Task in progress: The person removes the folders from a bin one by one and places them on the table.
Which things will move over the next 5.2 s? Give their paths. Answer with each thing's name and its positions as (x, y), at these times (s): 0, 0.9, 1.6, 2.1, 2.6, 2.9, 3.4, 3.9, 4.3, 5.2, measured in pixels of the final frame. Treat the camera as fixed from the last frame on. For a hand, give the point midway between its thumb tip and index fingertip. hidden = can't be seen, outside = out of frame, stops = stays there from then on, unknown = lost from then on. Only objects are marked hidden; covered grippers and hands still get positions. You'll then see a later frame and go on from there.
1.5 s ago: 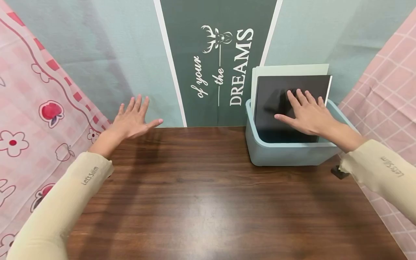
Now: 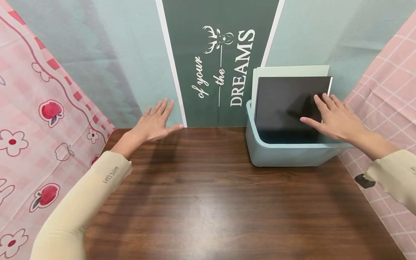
right hand: (318, 106) (332, 109) (335, 113) stops

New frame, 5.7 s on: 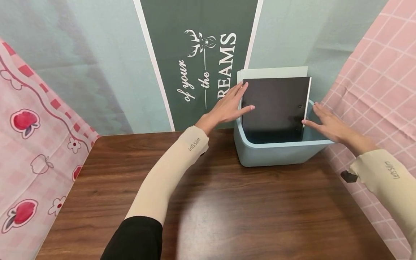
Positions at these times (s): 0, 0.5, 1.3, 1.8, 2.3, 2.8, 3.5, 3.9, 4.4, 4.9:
left hand: (256, 93) (259, 90) (260, 91) (263, 90) (260, 93) (260, 97) (259, 98) (260, 97) (260, 98) (266, 104)

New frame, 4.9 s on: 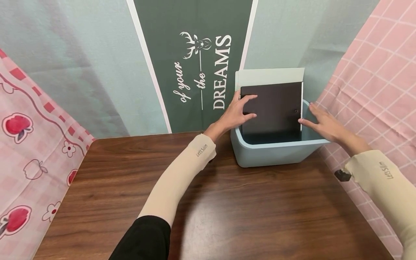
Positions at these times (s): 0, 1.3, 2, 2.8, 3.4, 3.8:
black folder: (271, 116) (274, 115) (270, 109) (264, 97) (260, 83) (256, 76)
left hand: (262, 105) (265, 114) (262, 107) (253, 98) (246, 89) (239, 84)

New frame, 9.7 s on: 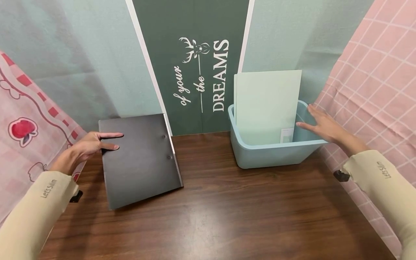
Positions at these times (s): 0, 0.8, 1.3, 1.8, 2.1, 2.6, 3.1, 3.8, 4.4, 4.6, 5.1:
black folder: (140, 159) (130, 166) (124, 170) (116, 167) (115, 166) (115, 169) (116, 171) (117, 174) stops
left hand: (123, 141) (112, 149) (108, 151) (105, 146) (107, 148) (107, 151) unknown

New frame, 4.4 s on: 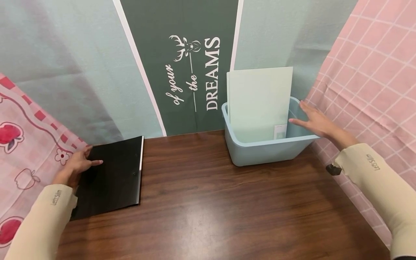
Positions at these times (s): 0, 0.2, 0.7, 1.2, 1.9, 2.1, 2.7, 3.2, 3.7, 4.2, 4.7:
left hand: (97, 154) (99, 150) (110, 142) (126, 136) (145, 131) (151, 130) (166, 126) (176, 124) (186, 118) (197, 114) (206, 110)

